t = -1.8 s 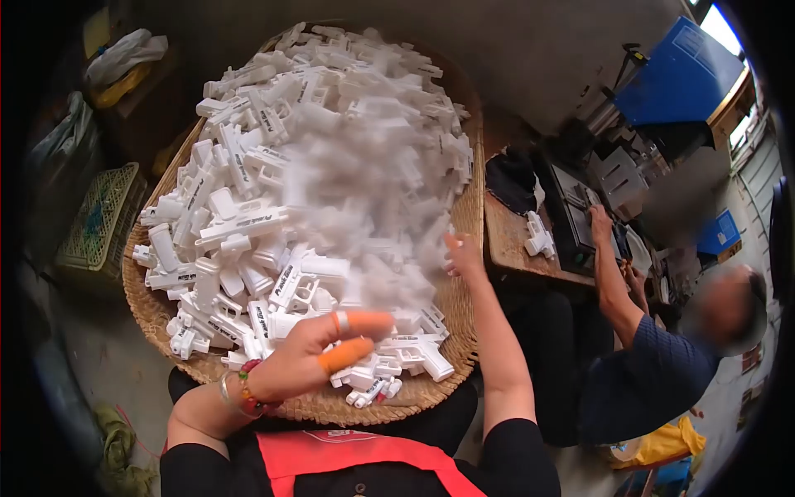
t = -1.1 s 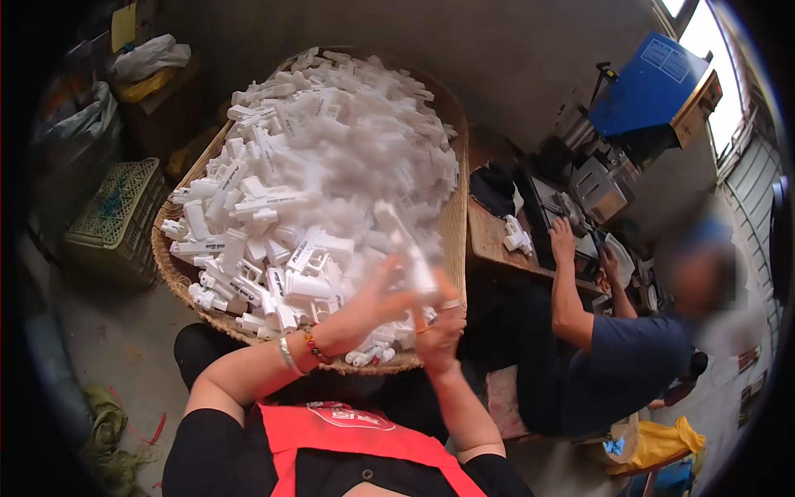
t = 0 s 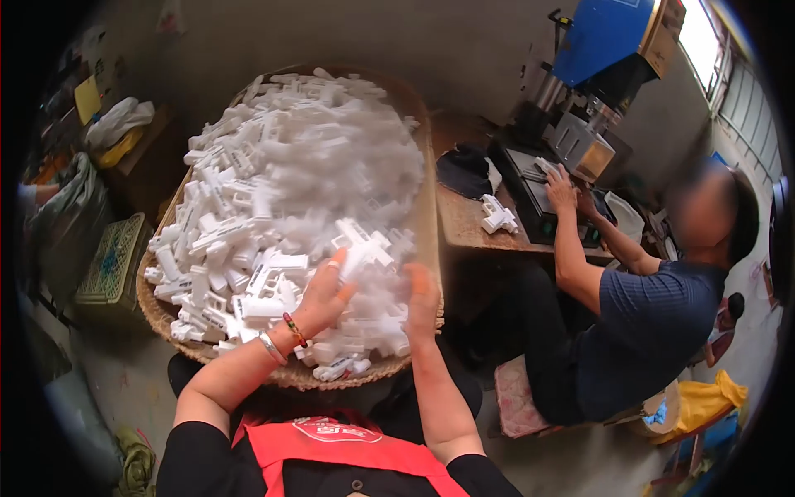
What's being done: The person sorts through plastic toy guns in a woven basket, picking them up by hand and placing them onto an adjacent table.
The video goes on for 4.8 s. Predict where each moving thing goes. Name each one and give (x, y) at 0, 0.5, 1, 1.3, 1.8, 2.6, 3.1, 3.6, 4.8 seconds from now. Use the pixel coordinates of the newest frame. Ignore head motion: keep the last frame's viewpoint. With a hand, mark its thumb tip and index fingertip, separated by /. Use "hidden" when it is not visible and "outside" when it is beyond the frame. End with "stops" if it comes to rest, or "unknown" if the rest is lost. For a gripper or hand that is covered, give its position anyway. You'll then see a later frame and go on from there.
white plastic toy gun: (363, 248) (445, 229) (471, 218) stops
white plastic toy gun: hidden hidden hidden hidden hidden (405, 214) (430, 252) (429, 249) (398, 226)
left hand: (353, 286)/(343, 248) (437, 253)/(439, 226) (465, 235)/(462, 210) (403, 301)/(404, 279) (394, 337)/(404, 320) (415, 233)/(414, 210) (389, 260)/(424, 251) (407, 259)/(403, 246) (383, 259)/(379, 224)
right hand: (421, 268)/(408, 268) (480, 265)/(467, 260) (483, 268)/(470, 262) (477, 266)/(463, 261) (459, 256)/(445, 253) (456, 248)/(438, 234) (440, 254)/(430, 249) (449, 255)/(430, 249) (423, 252)/(415, 263)

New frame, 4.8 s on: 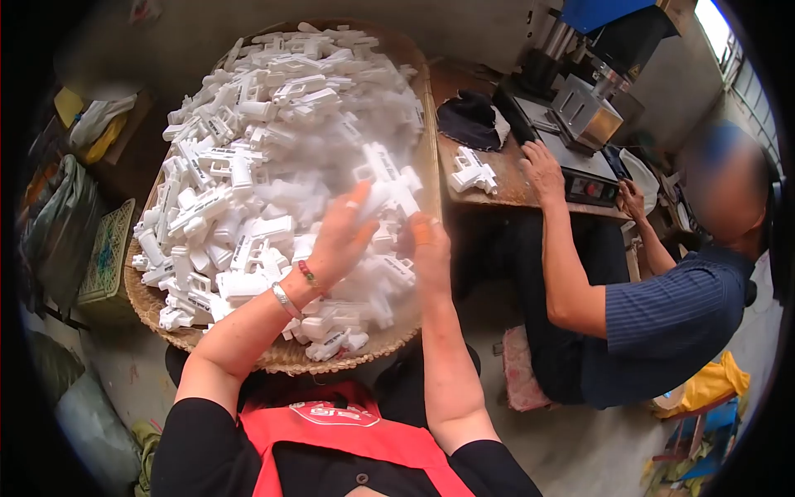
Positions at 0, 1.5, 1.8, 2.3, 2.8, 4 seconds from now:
white plastic toy gun: (388, 183) (478, 169) (478, 169) (478, 169) (478, 169) hidden
left hand: (373, 222)/(366, 181) (354, 149)/(363, 142) (353, 161)/(372, 152) (450, 174)/(459, 164) (423, 215)/(408, 187) (421, 219)/(415, 195)
right hand: (420, 212)/(411, 225) (431, 219)/(415, 218) (444, 218)/(438, 211) (460, 219)/(453, 212) (471, 222)/(464, 214) (467, 220)/(447, 228)

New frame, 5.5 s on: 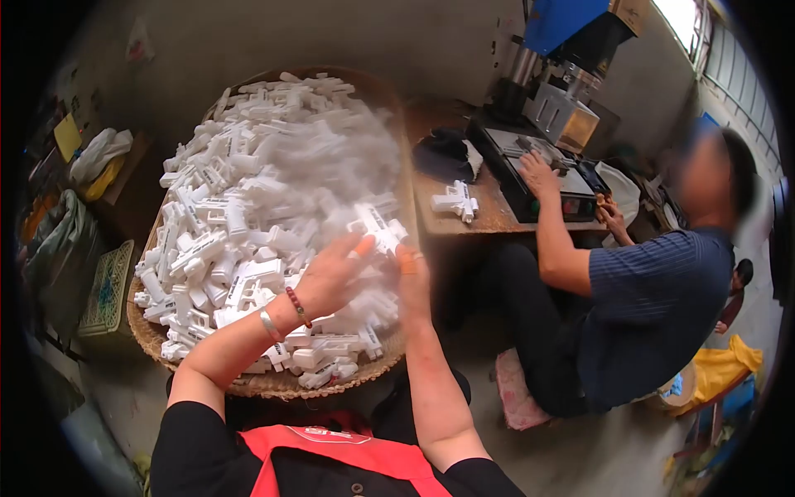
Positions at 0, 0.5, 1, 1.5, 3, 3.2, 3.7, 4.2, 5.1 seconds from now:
white plastic toy gun: (378, 230) (387, 225) (407, 231) (468, 195) (468, 195) (468, 195) (468, 195) (468, 195) hidden
white plastic toy gun: hidden hidden hidden hidden (405, 223) (418, 224) (375, 232) (361, 245) (432, 199)
left hand: (364, 277)/(372, 239) (371, 260)/(371, 239) (386, 266)/(396, 240) (389, 198)/(380, 181) (400, 241)/(392, 223) (404, 251)/(402, 221) (369, 269)/(366, 239) (234, 292)/(240, 265) (168, 259)/(174, 240)
right hand: (403, 244)/(395, 252) (409, 252)/(402, 261) (439, 250)/(421, 257) (459, 254)/(440, 257) (428, 251)/(434, 242) (437, 248)/(432, 253) (386, 246)/(392, 243) (399, 252)/(381, 252) (350, 233)/(347, 218)

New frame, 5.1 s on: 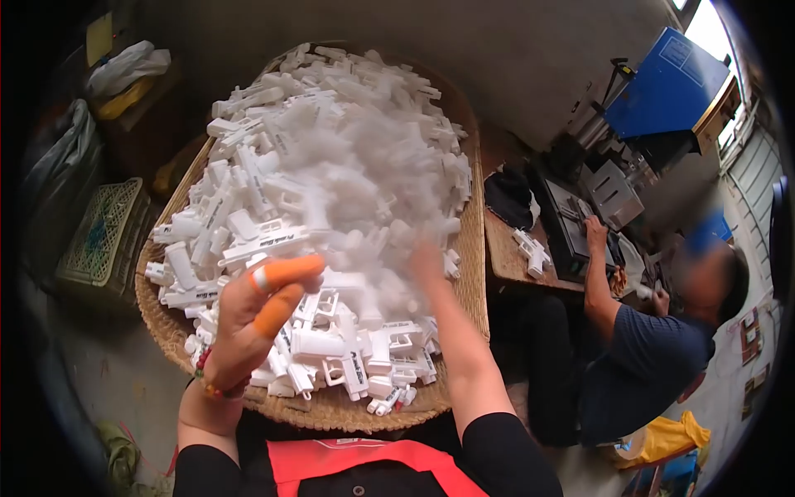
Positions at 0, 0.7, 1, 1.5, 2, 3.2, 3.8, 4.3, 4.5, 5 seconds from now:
white plastic toy gun: hidden (412, 308) (411, 289) (420, 291) (415, 266) (524, 249) (524, 249) (524, 249) (524, 249) hidden
white plastic toy gun: hidden hidden hidden hidden hidden (438, 260) (379, 399) outside (365, 471) (505, 268)
left hand: (297, 293)/(315, 267) (397, 379)/(380, 317) (387, 374)/(370, 294) (405, 375)/(391, 300) (398, 352)/(378, 288) (365, 330)/(380, 306) (404, 363)/(390, 296) (378, 348)/(370, 294) (383, 350)/(381, 295) (379, 350)/(388, 306)
right hand: (417, 251)/(418, 235) (427, 371)/(434, 356) (447, 379)/(440, 373) (447, 361)/(449, 375) (446, 374)/(428, 362) (441, 273)/(455, 266) (447, 337)/(459, 326) (426, 352)/(428, 365) (426, 356)/(430, 359) (509, 264)/(498, 269)

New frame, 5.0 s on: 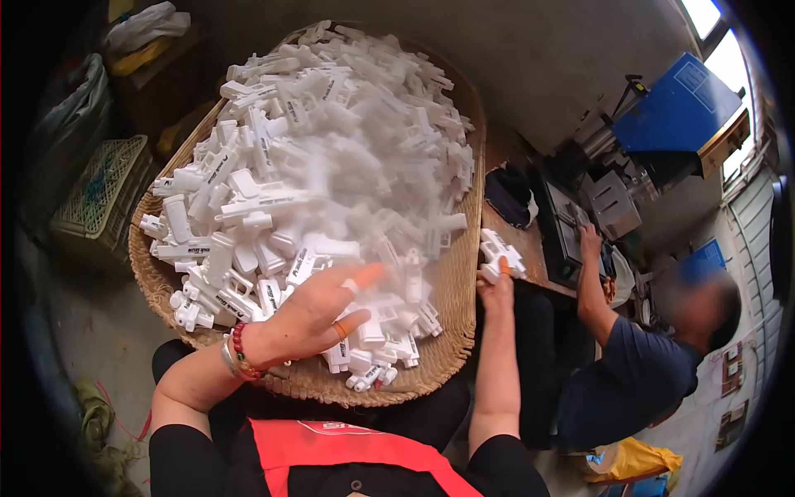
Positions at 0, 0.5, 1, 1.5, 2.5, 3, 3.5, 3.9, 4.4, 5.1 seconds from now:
white plastic toy gun: hidden hidden (323, 276) (318, 307) (389, 247) (386, 209) (505, 224) (496, 221) (496, 221) hidden
white plastic toy gun: hidden hidden hidden hidden hidden hidden hidden (431, 223) (196, 348) (240, 406)
left hand: (366, 316)/(381, 271) (366, 311)/(380, 281) (362, 303)/(371, 243) (365, 298)/(347, 238) (368, 307)/(385, 276) (358, 287)/(371, 266) (364, 303)/(378, 280) (364, 312)/(379, 288) (369, 302)/(355, 245) (370, 312)/(368, 243)
right hand: (502, 256)/(491, 260) (406, 237)/(418, 220) (439, 251)/(441, 247) (480, 268)/(456, 262) (393, 263)/(404, 246) (380, 235)/(393, 211) (517, 244)/(525, 220) (435, 255)/(441, 240) (368, 315)/(354, 297) (409, 321)/(407, 316)

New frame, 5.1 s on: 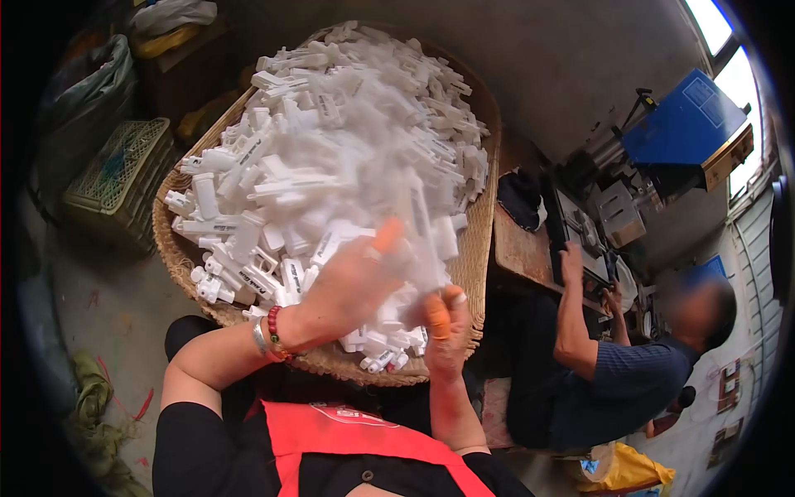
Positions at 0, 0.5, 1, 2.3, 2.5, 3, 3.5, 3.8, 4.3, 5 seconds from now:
white plastic toy gun: (421, 232) (514, 227) (523, 215) hidden hidden hidden hidden hidden hidden hidden
white plastic toy gun: hidden hidden (434, 268) (433, 263) (450, 210) (511, 236) (525, 245) stops
white plastic toy gun: hidden hidden hidden hidden hidden hidden hidden (443, 251) (425, 243) (434, 252)
left hand: (400, 284)/(404, 220) (399, 291)/(417, 256) (398, 305)/(418, 278) (388, 283)/(400, 252) (382, 274)/(383, 247) (396, 295)/(413, 266) (391, 292)/(408, 271) (394, 283)/(403, 256) (404, 280)/(394, 220) (405, 299)/(390, 240)
right hand: (432, 298)/(429, 295) (524, 249)/(511, 253) (443, 295)/(444, 269) (435, 306)/(427, 314) (424, 300)/(417, 277) (527, 250)/(516, 255) (400, 269)/(421, 250) (467, 255)/(462, 260) (464, 291)/(436, 282) (445, 307)/(438, 317)

